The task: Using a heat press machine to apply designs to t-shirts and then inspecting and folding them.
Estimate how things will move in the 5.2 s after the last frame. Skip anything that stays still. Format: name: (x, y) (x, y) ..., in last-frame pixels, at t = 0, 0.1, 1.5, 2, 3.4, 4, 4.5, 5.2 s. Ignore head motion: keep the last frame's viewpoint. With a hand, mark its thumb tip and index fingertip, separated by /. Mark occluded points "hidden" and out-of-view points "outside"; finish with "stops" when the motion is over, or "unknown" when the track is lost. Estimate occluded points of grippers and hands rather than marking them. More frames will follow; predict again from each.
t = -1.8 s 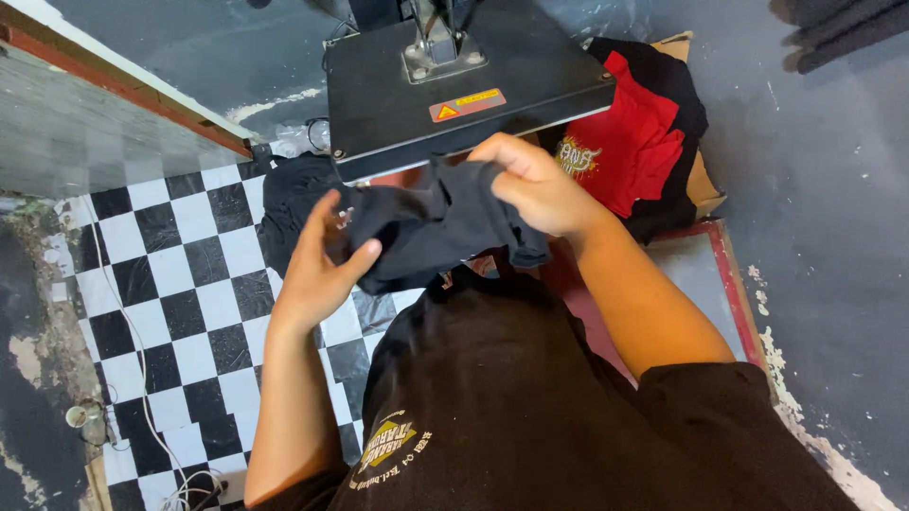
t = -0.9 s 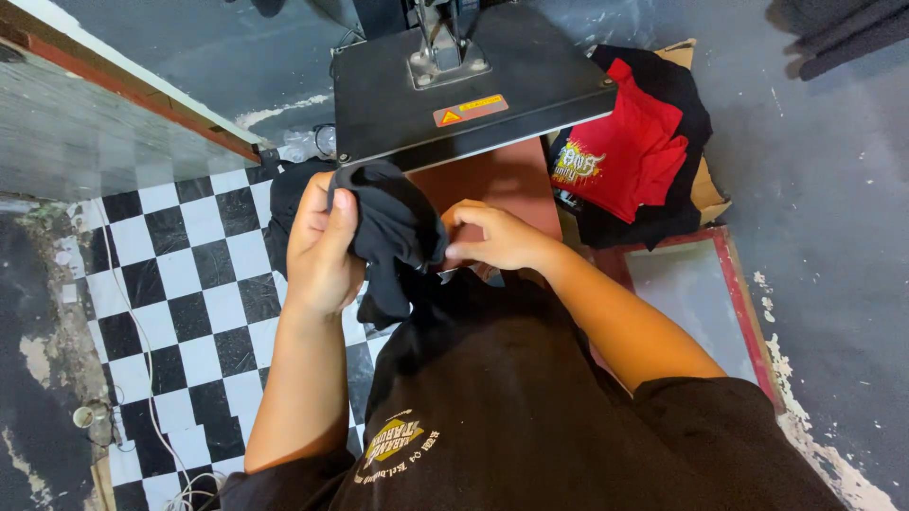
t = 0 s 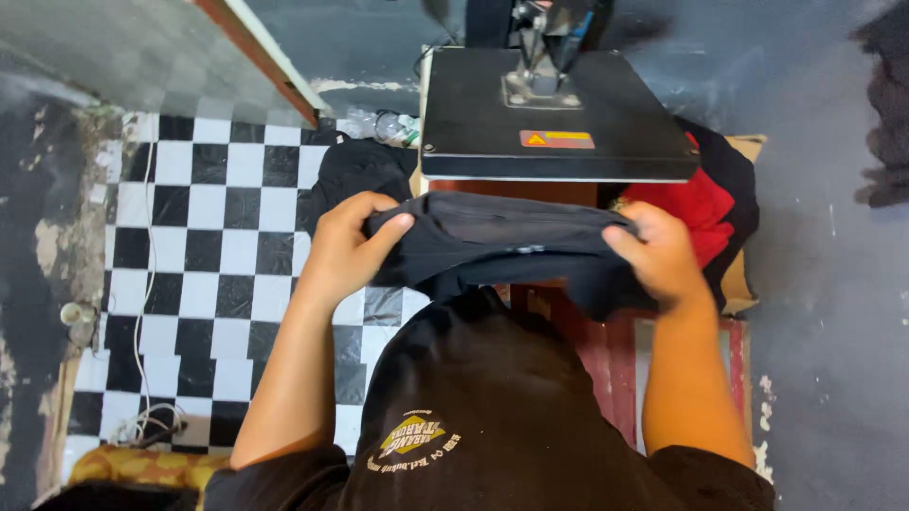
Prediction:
left hand: (406, 225)/(399, 218) (410, 224)/(397, 218) (402, 208)/(412, 212) (399, 200)/(409, 208) (458, 225)/(476, 224) (491, 241)/(496, 240) (503, 243)/(504, 241) (502, 249)/(501, 244)
right hand: (602, 234)/(607, 227) (613, 232)/(620, 229) (591, 253)/(596, 239) (612, 236)/(617, 230) (549, 260)/(551, 233) (514, 252)/(514, 250) (518, 248)/(517, 242) (511, 250)/(512, 242)

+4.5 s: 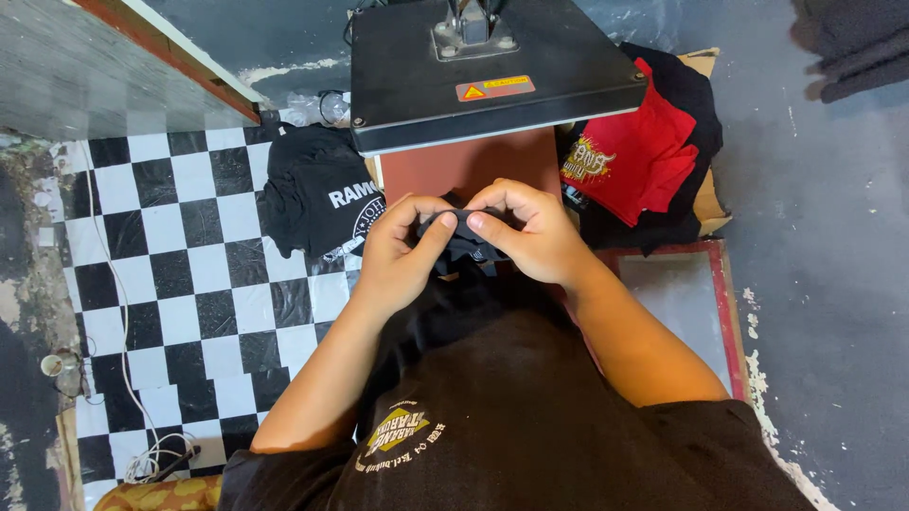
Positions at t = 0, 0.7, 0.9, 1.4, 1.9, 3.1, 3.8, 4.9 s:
left hand: (453, 221)/(454, 218) (454, 227)/(452, 222) (447, 222)/(448, 219) (447, 219)/(452, 211) (395, 202)/(405, 202) (452, 223)/(451, 210) (457, 229)/(457, 210) (463, 221)/(461, 216)
right hand: (469, 223)/(467, 218) (463, 227)/(462, 219) (469, 224)/(468, 223) (473, 224)/(465, 220) (489, 219)/(484, 217) (489, 211)/(484, 210) (492, 204)/(487, 202) (473, 225)/(469, 214)

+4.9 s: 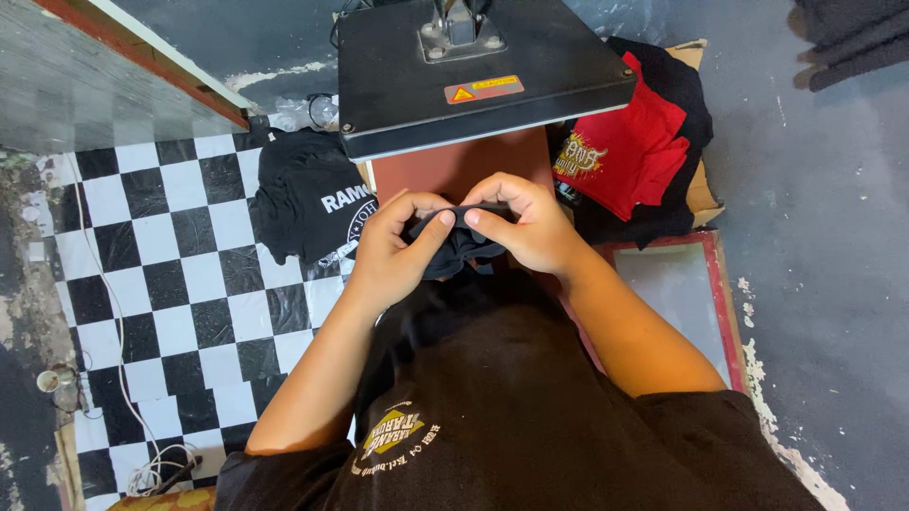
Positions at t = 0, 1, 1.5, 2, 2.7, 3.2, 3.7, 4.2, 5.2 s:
left hand: (455, 217)/(452, 212) (459, 222)/(453, 211) (457, 219)/(455, 211) (448, 211)/(450, 207) (405, 188)/(420, 192) (426, 199)/(434, 198) (454, 214)/(462, 202) (461, 216)/(459, 207) (466, 222)/(462, 207)
right hand: (465, 221)/(460, 210) (466, 222)/(459, 214) (473, 202)/(464, 210) (467, 223)/(463, 206) (483, 232)/(481, 223) (495, 226)/(488, 216) (484, 215)/(480, 210) (476, 212)/(472, 202) (476, 214)/(472, 208)

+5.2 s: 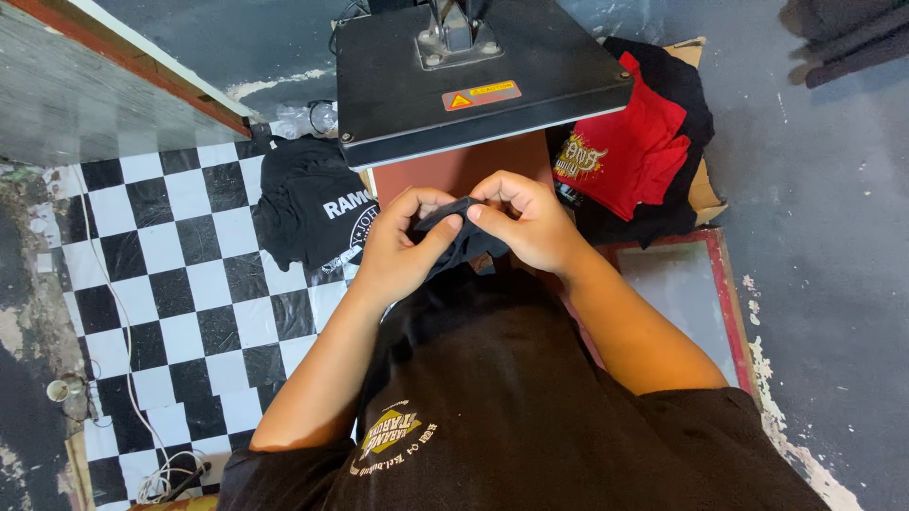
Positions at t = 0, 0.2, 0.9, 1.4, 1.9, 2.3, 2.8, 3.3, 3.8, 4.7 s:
black t-shirt with small white print: (462, 238) (455, 238) (426, 222) (436, 224) (437, 225) (472, 234) (431, 210) (445, 223) (454, 232) (432, 226)
left hand: (462, 224)/(458, 209) (452, 212)/(452, 209) (352, 167)/(359, 165) (346, 184)/(350, 171) (368, 196)/(360, 182) (470, 221)/(465, 211) (374, 185)/(377, 181) (440, 214)/(441, 201) (435, 225)/(434, 222) (368, 213)/(367, 215)
right hand: (473, 216)/(468, 210) (470, 220)/(466, 210) (486, 229)/(492, 225) (515, 203)/(515, 200) (504, 211)/(503, 204) (475, 220)/(471, 209) (513, 195)/(514, 186) (479, 212)/(473, 171) (481, 223)/(481, 207) (538, 213)/(541, 210)

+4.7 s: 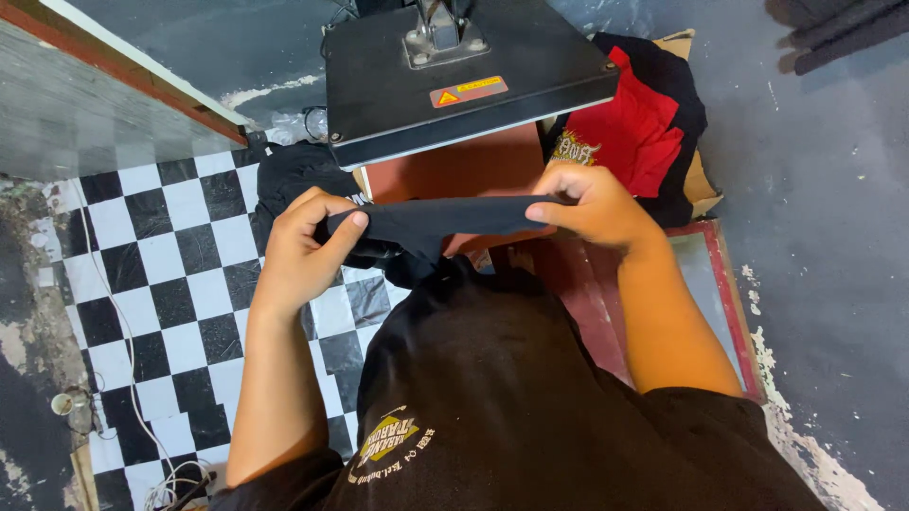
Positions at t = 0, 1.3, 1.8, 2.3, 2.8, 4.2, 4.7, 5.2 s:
black t-shirt with small white print: (426, 230) (445, 225) (441, 249) (460, 240) (483, 219) (478, 230) (481, 221) (481, 221)
left hand: (362, 218)/(361, 221) (319, 221)/(318, 208) (449, 235)/(443, 203) (461, 223)/(460, 216) (424, 234)/(421, 222) (463, 227)/(459, 208) (426, 230)/(424, 217) (424, 247)/(408, 225)
right hand: (532, 214)/(535, 211) (610, 177)/(616, 167) (496, 235)/(499, 183) (472, 235)/(469, 214) (571, 164)/(575, 159) (509, 206)/(505, 199) (546, 178)/(547, 170) (578, 164)/(581, 159)

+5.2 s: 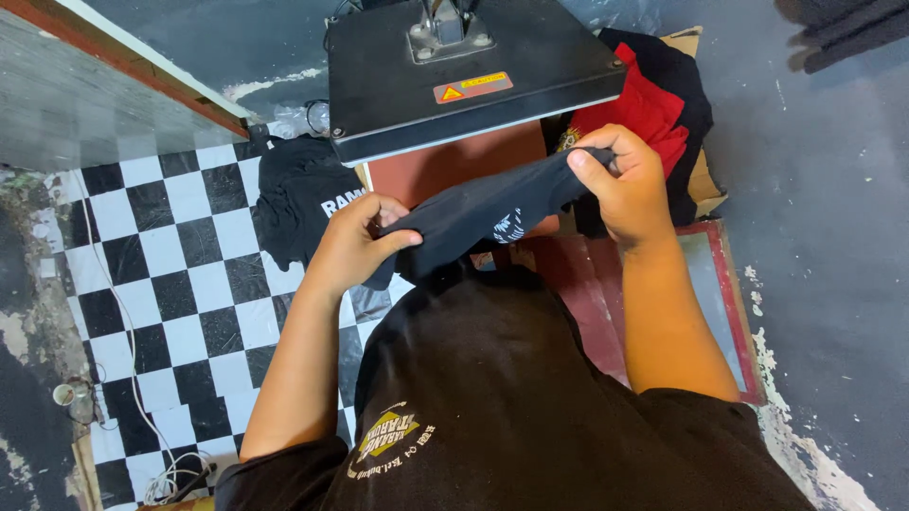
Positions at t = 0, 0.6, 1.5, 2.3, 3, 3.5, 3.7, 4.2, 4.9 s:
black t-shirt with small white print: (476, 213) (461, 212) (451, 212) (437, 224) (484, 211) (483, 216) (476, 214) (452, 215) (457, 228)
left hand: (419, 240)/(403, 217) (383, 211)/(365, 202) (322, 205)/(316, 199) (313, 209)/(306, 203) (452, 208)/(449, 198) (417, 256)/(402, 239) (371, 237)/(363, 231) (318, 222)/(317, 215) (465, 215)/(459, 184)
right hand: (573, 154)/(576, 150) (567, 164)/(571, 156) (595, 160)/(599, 152) (548, 186)/(547, 174) (516, 177)/(515, 167) (572, 157)/(576, 146) (597, 149)/(601, 140) (586, 168)/(593, 155) (456, 207)/(463, 166)

